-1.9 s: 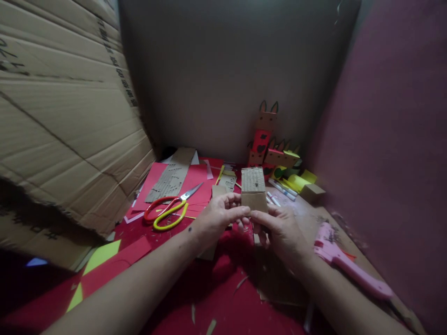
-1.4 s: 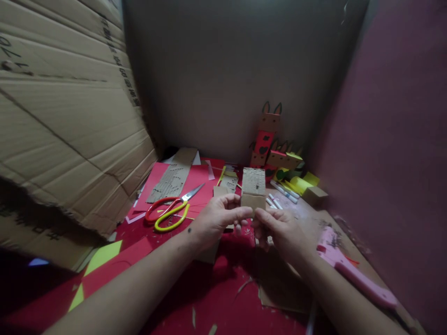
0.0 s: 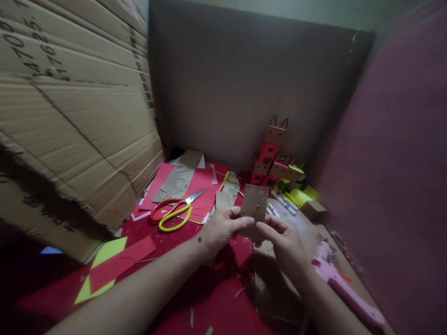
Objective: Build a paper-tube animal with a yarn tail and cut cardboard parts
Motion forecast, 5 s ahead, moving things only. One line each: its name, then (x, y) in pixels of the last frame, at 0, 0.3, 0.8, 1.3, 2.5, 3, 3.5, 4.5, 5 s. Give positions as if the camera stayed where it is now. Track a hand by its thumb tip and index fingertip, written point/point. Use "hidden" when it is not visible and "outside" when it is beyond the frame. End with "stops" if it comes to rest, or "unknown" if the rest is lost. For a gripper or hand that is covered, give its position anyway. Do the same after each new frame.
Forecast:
small folded cardboard strip: (254, 212) (252, 217) (255, 217) (250, 214) (274, 225) (283, 220) (280, 226) (281, 232) (282, 232)
scissors with red and yellow handles: (180, 207) (180, 207) (180, 207) (180, 207) (180, 207) hidden hidden (214, 256) (216, 256)
left hand: (254, 220)/(255, 223) (254, 216)/(253, 223) (250, 212)/(248, 226) (244, 208)/(248, 221) (195, 202)/(192, 196) unknown
right hand: (256, 224)/(254, 230) (257, 225)/(260, 232) (259, 222)/(261, 227) (252, 230)/(253, 206) (275, 226)/(270, 226) (283, 220)/(278, 210) (272, 238)/(272, 229) (273, 246)/(267, 232) (272, 246)/(268, 233)

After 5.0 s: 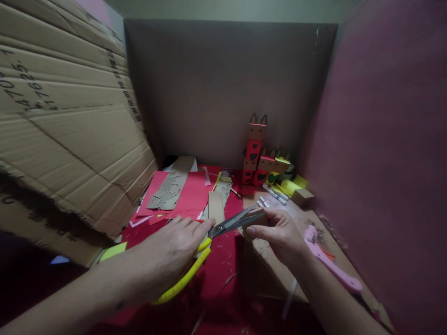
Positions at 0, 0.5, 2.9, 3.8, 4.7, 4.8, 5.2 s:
small folded cardboard strip: (256, 219) (255, 218) (254, 212) (249, 201) (246, 210) (248, 209) (243, 214)
scissors with red and yellow handles: (198, 247) (199, 246) (171, 209) stops
left hand: (198, 253)/(215, 230) (196, 246)/(212, 235) (205, 211)/(203, 209) (247, 212)/(250, 217) (242, 207)/(244, 212) (243, 209)/(246, 213) (241, 215)/(243, 217)
right hand: (247, 232)/(245, 221) (247, 230)/(245, 222) (254, 218)/(253, 212) (247, 218)/(257, 203) (244, 216)/(240, 214) (246, 216)/(242, 213) (244, 220)/(241, 215)

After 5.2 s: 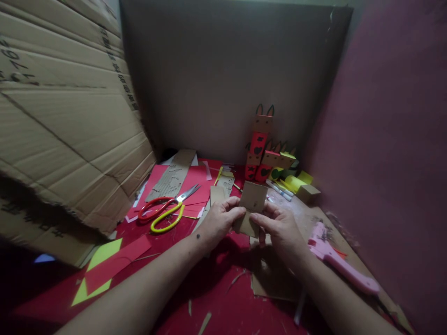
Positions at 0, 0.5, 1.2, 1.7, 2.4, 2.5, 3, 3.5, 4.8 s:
small folded cardboard strip: (251, 208) (251, 216) (249, 215) (251, 220) (254, 225) (256, 227) (249, 225) (248, 227) (242, 293)
left hand: (248, 210)/(250, 212) (245, 219)/(253, 209) (248, 220)/(252, 207) (251, 217)/(253, 209) (254, 210)/(255, 212) (259, 220)/(253, 212) (253, 215)/(250, 217) (247, 204)/(247, 215) (241, 201)/(242, 208)
right hand: (252, 215)/(249, 210) (258, 223)/(256, 209) (255, 221)/(252, 212) (259, 218)/(257, 216) (263, 222)/(259, 216) (263, 223)/(258, 218) (254, 212)/(253, 214) (253, 213)/(253, 215) (262, 205)/(256, 210)

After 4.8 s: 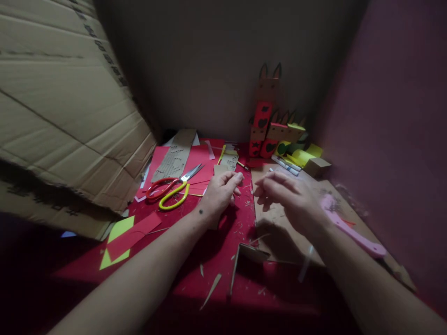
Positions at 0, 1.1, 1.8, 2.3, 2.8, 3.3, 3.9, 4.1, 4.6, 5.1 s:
small folded cardboard strip: (244, 258) (242, 173) (252, 194) (257, 206) (256, 207) (254, 207) (246, 202) (245, 201) (247, 198) (249, 200)
left hand: (242, 176)/(243, 183) (238, 171)/(239, 186) (247, 183)/(249, 183) (251, 193)/(252, 194) (255, 196)/(255, 189) (254, 194)/(252, 189) (250, 191)/(248, 179) (249, 186)/(248, 181) (248, 186)/(248, 180) (247, 187)/(247, 185)
right hand: (264, 177)/(258, 183) (260, 197)/(260, 191) (255, 215)/(251, 187) (261, 190)/(257, 181) (255, 189)/(257, 195) (253, 191)/(254, 193) (249, 191)/(249, 190) (248, 190)/(249, 188) (253, 190)/(248, 190) (254, 189)/(251, 192)

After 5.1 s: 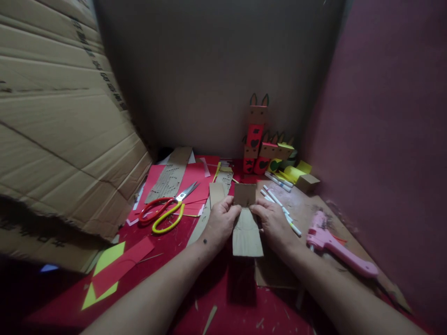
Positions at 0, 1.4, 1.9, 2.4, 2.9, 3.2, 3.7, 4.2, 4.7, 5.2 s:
small folded cardboard strip: (247, 222) (250, 211) (250, 221) (252, 219) (253, 217) (255, 220) (256, 229) (255, 227) (257, 225) (255, 231)
left hand: (245, 209)/(244, 205) (247, 206)/(247, 198) (248, 212)/(249, 199) (251, 210)/(255, 197) (248, 207)/(253, 199) (241, 194)/(255, 202) (247, 205)/(250, 202) (249, 209)/(251, 205) (250, 208)/(248, 205) (241, 211)/(246, 208)
right hand: (251, 210)/(248, 213) (252, 209)/(253, 199) (247, 211)/(245, 205) (249, 211)/(246, 207) (254, 211)/(256, 201) (255, 210)/(259, 205) (258, 211)/(252, 204) (257, 212)/(254, 205) (259, 212)/(254, 197) (261, 206)/(258, 207)

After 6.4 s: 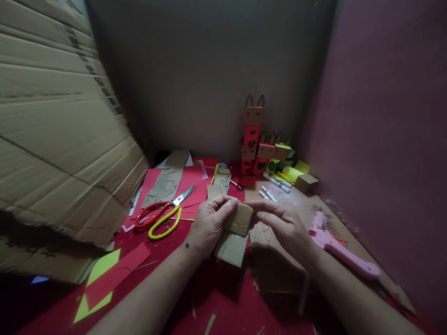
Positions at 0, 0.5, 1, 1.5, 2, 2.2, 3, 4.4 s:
small folded cardboard strip: (235, 232) (235, 235) (235, 237) (242, 239) (240, 241) (241, 243) (248, 245) (255, 216)
left hand: (238, 201)/(241, 205) (238, 200)/(240, 210) (237, 201)/(237, 214) (246, 207)/(242, 215) (244, 207)/(242, 216) (246, 209)/(244, 218) (245, 209)/(241, 221) (246, 224)/(259, 210)
right hand: (256, 214)/(243, 204) (251, 221)/(239, 202) (249, 221)/(238, 207) (252, 214)/(242, 212) (253, 218)/(243, 215) (249, 221)/(243, 218) (252, 212)/(258, 227) (255, 211)/(261, 190)

